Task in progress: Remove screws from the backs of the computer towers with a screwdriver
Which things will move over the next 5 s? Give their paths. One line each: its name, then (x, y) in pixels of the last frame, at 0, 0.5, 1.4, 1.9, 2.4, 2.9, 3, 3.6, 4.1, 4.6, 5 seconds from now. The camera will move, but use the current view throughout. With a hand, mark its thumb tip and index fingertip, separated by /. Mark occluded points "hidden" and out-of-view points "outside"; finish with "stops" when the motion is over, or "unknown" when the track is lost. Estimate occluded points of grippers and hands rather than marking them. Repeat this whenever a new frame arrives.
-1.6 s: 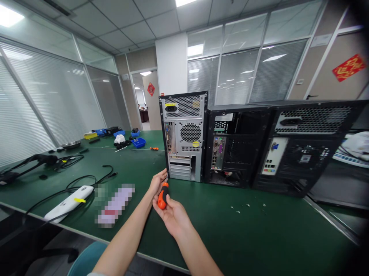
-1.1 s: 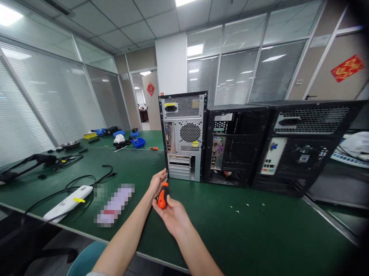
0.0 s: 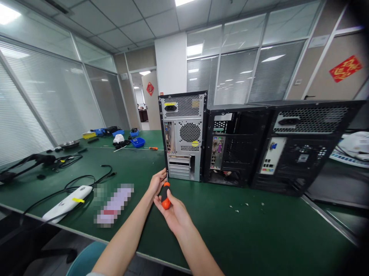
right hand: (168, 188)/(166, 193) (167, 189)/(166, 193) (166, 193)/(161, 193) (166, 195)/(161, 192) (166, 195)/(163, 192) (166, 195)/(162, 192) (166, 195)/(162, 192) (166, 196)/(162, 190) (167, 190)/(163, 192) (157, 191)/(160, 197) (159, 193)/(160, 195)

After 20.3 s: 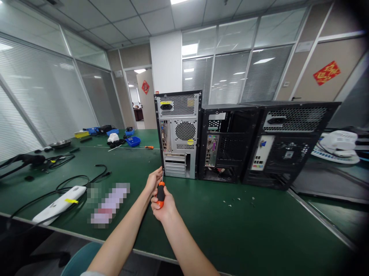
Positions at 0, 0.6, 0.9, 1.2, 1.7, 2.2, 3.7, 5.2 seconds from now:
right hand: (164, 186)/(158, 189) (163, 187)/(157, 189) (161, 187)/(153, 191) (159, 186)/(154, 194) (156, 188)/(159, 194) (156, 186)/(160, 195) (160, 185)/(156, 189) (159, 186)/(148, 189)

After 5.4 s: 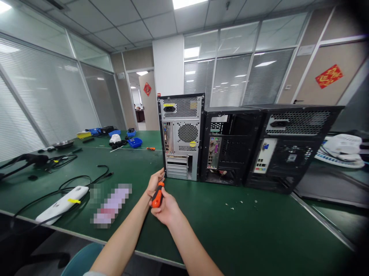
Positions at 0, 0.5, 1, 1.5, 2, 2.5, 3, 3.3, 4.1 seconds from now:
right hand: (162, 187)/(153, 191) (154, 187)/(159, 194) (155, 187)/(160, 196) (158, 186)/(158, 194) (160, 189)/(157, 191) (161, 189)/(157, 188) (162, 187)/(158, 189) (157, 187)/(160, 192) (157, 191)/(161, 193)

